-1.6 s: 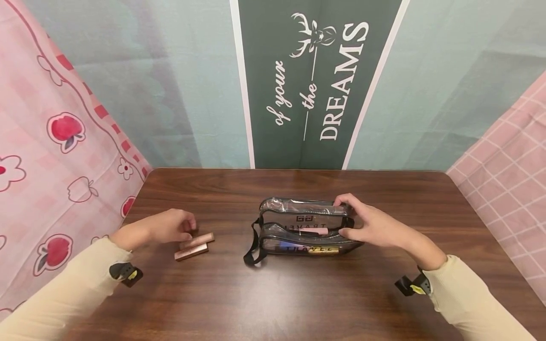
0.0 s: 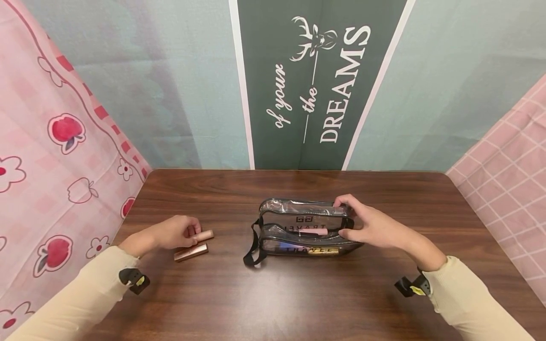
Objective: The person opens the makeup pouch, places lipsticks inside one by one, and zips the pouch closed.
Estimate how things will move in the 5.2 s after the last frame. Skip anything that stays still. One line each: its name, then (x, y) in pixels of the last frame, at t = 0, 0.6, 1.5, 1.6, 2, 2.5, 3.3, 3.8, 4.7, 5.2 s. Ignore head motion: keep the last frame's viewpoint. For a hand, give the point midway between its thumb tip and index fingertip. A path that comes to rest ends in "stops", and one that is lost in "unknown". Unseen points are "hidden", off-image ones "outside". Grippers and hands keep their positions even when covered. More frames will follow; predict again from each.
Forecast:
pale gold lipstick tube: (197, 238) (197, 232) (200, 218) (203, 216) (216, 212) (233, 210) (262, 208) (288, 209) hidden hidden
left hand: (201, 242) (198, 236) (199, 223) (202, 221) (215, 216) (230, 214) (260, 212) (284, 212) unknown

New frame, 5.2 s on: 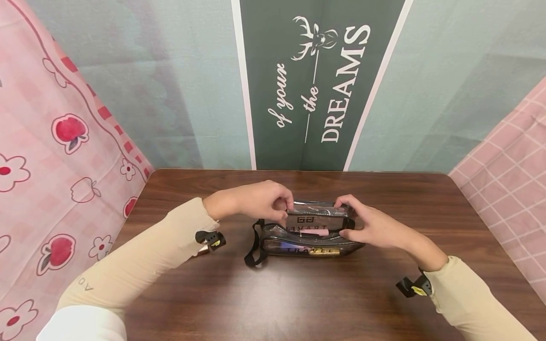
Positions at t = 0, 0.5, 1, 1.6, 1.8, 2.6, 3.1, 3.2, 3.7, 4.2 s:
left hand: (292, 215) (294, 211) (290, 210) (266, 210) (254, 212) (212, 241) (192, 256) stops

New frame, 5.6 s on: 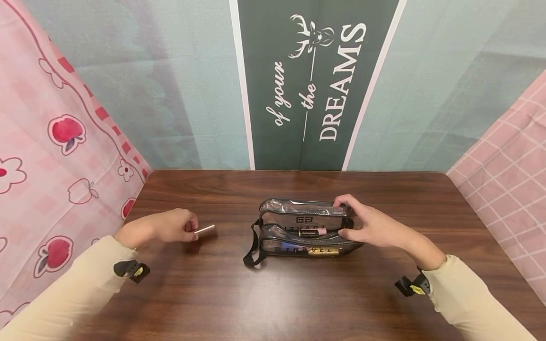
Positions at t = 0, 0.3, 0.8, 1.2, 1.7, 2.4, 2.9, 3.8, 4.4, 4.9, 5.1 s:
shiny rose-gold lipstick tube: (200, 231) (203, 223) (206, 216) (214, 209) (234, 209) (260, 208) (285, 212) (302, 214) (303, 213) (306, 232) (306, 232)
left hand: (198, 240) (201, 232) (204, 225) (213, 217) (232, 217) (258, 216) (284, 218) (300, 220) (301, 218) (303, 215) (302, 214)

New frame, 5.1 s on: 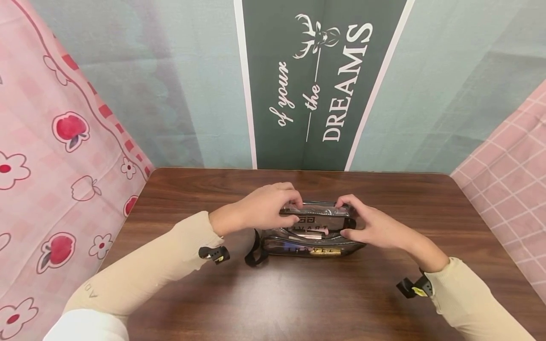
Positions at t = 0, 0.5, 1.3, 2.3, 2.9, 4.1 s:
left hand: (304, 215) (302, 210) (294, 213) (291, 212) stops
right hand: (346, 221) (346, 220) (346, 220) (359, 206) (365, 228) (363, 240)

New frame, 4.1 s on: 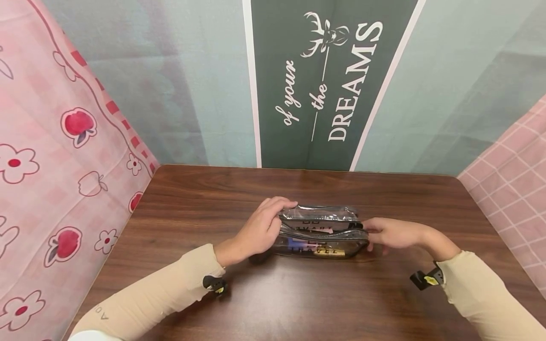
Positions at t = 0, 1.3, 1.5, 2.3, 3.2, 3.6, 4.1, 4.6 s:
right hand: (368, 242) (380, 240) (379, 241) (380, 243) (384, 235) (385, 231) (383, 225) (379, 221)

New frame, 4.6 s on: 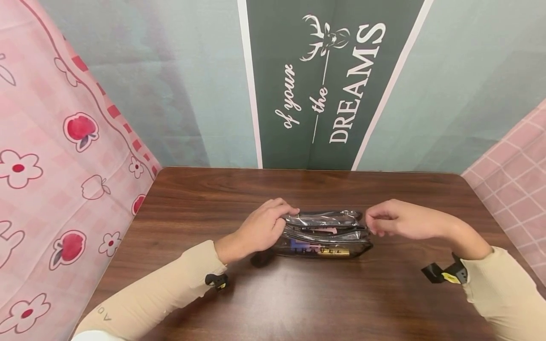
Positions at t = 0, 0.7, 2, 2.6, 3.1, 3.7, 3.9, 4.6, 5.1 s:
clear makeup pouch with black trim: (319, 234) (319, 235) (318, 245) (318, 245) (317, 245) (318, 245) (318, 244) (315, 243) (313, 242)
right hand: (381, 231) (369, 231) (331, 238) (323, 235) (320, 235) (333, 234) (336, 231) (342, 223) (341, 226)

